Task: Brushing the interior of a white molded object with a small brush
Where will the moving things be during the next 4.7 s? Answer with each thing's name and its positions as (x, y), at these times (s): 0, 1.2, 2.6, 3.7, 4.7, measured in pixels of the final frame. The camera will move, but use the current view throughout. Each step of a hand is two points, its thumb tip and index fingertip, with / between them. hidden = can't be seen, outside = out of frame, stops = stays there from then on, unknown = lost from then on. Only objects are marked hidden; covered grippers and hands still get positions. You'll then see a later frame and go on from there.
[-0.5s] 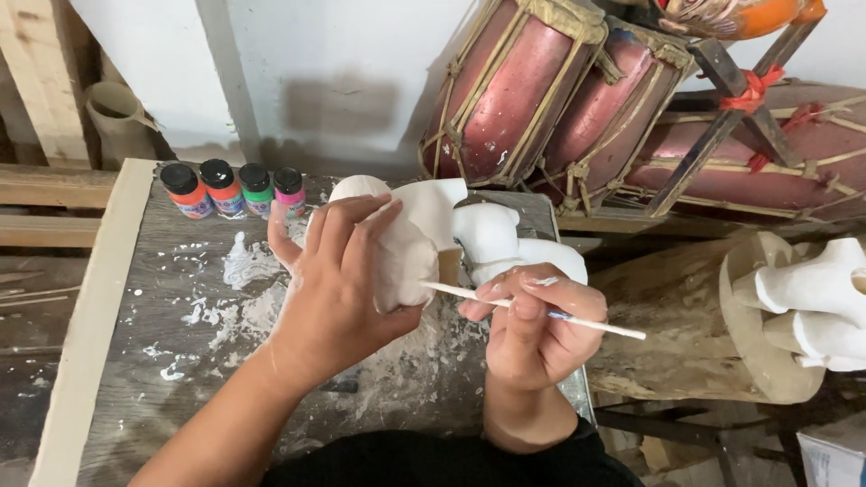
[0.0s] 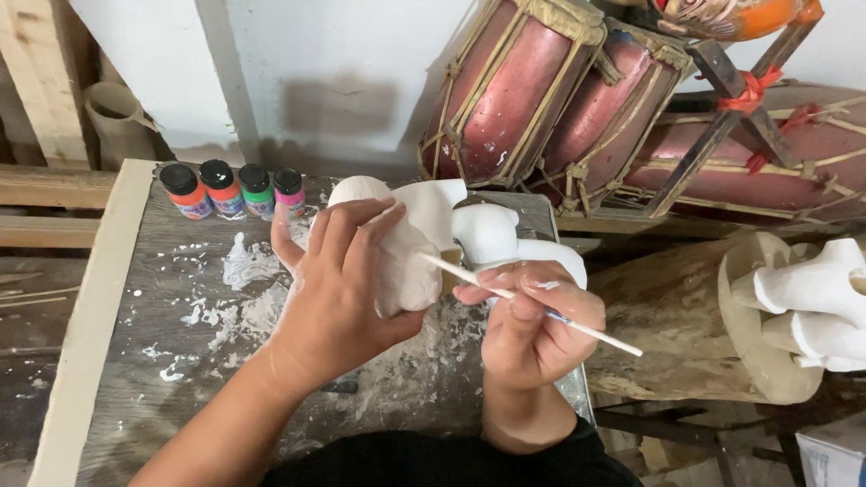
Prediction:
small white paintbrush: (530, 304) (520, 322) (564, 310) (574, 284) (579, 307)
right hand: (526, 301)/(540, 285) (514, 313)/(521, 297) (572, 301)/(580, 283) (606, 283)/(603, 262) (601, 313)/(608, 286)

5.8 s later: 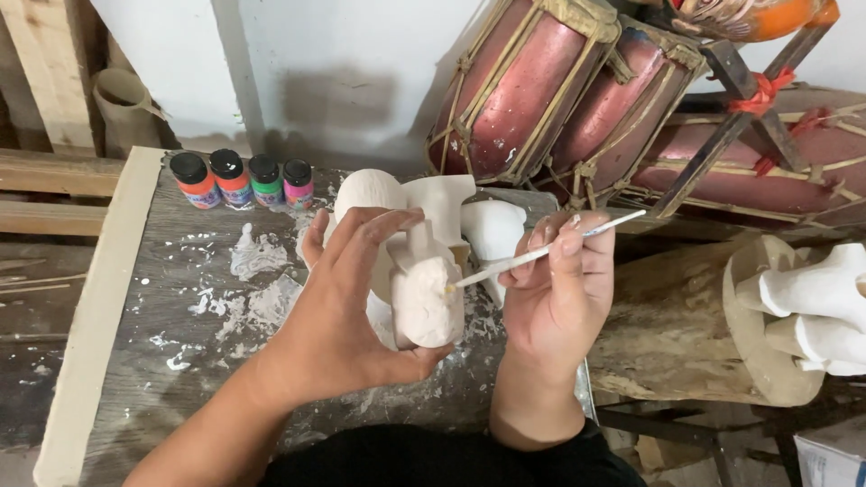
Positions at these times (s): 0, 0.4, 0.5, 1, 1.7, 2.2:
small white paintbrush: (548, 250) (548, 283) (568, 279) (597, 291) (588, 294) (597, 282)
left hand: (434, 353)/(417, 224) (439, 348)/(413, 218) (439, 346)/(411, 216) stops
right hand: (567, 235)/(570, 236) (565, 273)/(579, 267) (584, 269)/(596, 266) (601, 284)/(614, 286) (595, 282)/(603, 287) (605, 272)/(615, 280)

